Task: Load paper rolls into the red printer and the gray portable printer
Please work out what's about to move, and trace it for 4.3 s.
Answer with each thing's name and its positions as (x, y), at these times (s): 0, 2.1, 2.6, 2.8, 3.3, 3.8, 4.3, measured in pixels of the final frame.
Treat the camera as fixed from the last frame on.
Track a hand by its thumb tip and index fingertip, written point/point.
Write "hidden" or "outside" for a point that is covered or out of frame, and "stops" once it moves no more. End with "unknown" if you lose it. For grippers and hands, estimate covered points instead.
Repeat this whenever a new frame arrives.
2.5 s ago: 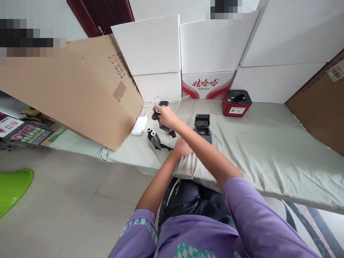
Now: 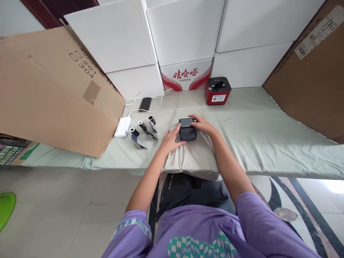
gray portable printer: (188, 130) (240, 124) stops
red printer: (218, 91) (220, 90) (212, 91) (196, 111) (184, 125) stops
left hand: (185, 142)/(181, 123) (216, 98)/(203, 95) (210, 96)/(205, 91) (193, 117)/(187, 107) (174, 128)/(174, 120) (173, 128)/(173, 121) (183, 123)/(185, 119)
right hand: (191, 124)/(187, 117) (232, 99)/(234, 90) (214, 106)/(215, 91) (198, 125)/(198, 109) (197, 122)/(197, 115) (200, 122)/(197, 118) (202, 120)/(197, 118)

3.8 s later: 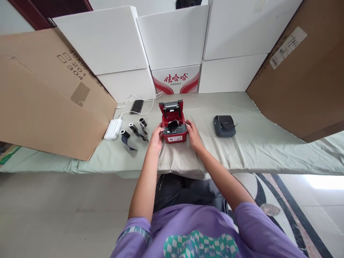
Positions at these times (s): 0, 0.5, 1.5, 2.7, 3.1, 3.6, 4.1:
black paper roll: (125, 136) (125, 136) (125, 136) (159, 119) (174, 120) (173, 122) hidden
white paper roll with dark tail: (173, 124) (172, 123) (111, 138) (119, 140) stops
left hand: (163, 130)/(163, 122) (172, 124)/(174, 121) (113, 141)/(111, 135) (156, 118)/(155, 113) (172, 119)/(169, 115) (171, 123)/(169, 120) unknown

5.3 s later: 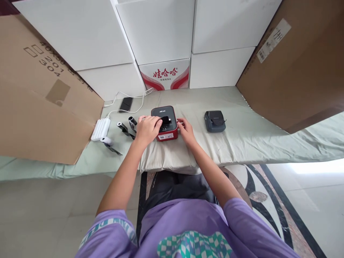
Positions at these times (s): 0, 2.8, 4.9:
gray portable printer: (214, 121) (192, 120) (171, 123)
red printer: (165, 123) (201, 91) (201, 91)
left hand: (160, 120)/(162, 121) (191, 132)/(185, 111) (172, 136)/(166, 121)

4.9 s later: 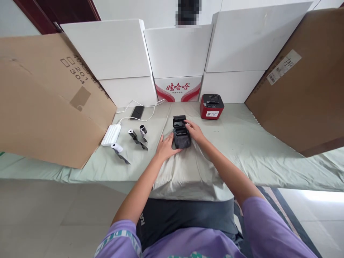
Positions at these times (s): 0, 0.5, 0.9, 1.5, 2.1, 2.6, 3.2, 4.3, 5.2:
paper roll with printed dark tail: (133, 135) (133, 135) (133, 135) (133, 135) (133, 135) (133, 135) (164, 126) (181, 133) hidden
paper roll with dark gray tail: (181, 132) (181, 130) (181, 130) (184, 119) (122, 136) (123, 142) stops

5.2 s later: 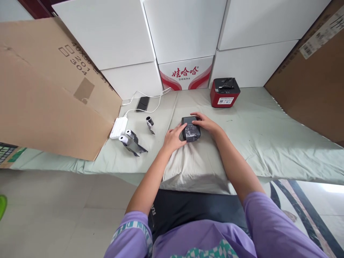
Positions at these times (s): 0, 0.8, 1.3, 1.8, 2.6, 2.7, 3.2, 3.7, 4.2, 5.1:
gray portable printer: (190, 128) (214, 124) (236, 126) stops
red printer: (225, 92) (225, 92) (225, 92) (217, 96) (183, 122) stops
black paper roll: hidden hidden hidden hidden hidden hidden (181, 113) (184, 114) (166, 109) (143, 129)
left hand: (187, 141)/(186, 123) (210, 139)/(207, 117) (223, 127)/(222, 109) unknown
right hand: (192, 122)/(189, 115) (219, 109)/(212, 108) (245, 100)/(241, 99) (219, 104)/(222, 93) (201, 114)/(200, 112) (202, 115)/(199, 113) (198, 107)/(194, 112) stops

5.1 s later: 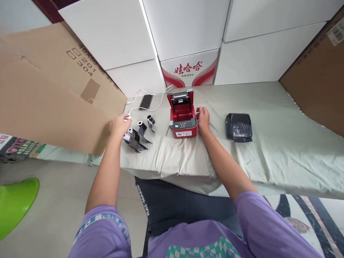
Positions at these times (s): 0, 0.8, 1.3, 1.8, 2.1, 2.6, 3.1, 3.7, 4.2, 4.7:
gray portable printer: (239, 127) (239, 127) (239, 127) (239, 127) (239, 127) (239, 127) (239, 127) (239, 127) (239, 127) (206, 127)
red printer: (183, 120) (183, 120) (183, 122) (183, 121) (184, 122) (184, 119) (184, 120) (215, 91) (229, 92) (228, 92)
paper roll with dark gray tail: (133, 133) (144, 115) (182, 112) (184, 115) (183, 119) hidden hidden hidden hidden hidden
left hand: (132, 121)/(131, 119) (151, 119)/(146, 104) (184, 117)/(186, 108) (184, 117)/(188, 113) (180, 101)/(185, 98) (179, 112)/(177, 123) (176, 123)/(178, 118) (206, 95)/(207, 89) (222, 96)/(217, 97) (203, 124)/(197, 112)
right hand: (200, 107)/(196, 110) (200, 106)/(197, 110) (200, 107)/(196, 110) (200, 106)/(196, 110) (199, 106)/(196, 110) (200, 105)/(196, 110) (197, 110)/(194, 115) (218, 103)/(220, 91) (242, 101)/(242, 98) (209, 111)/(204, 106)

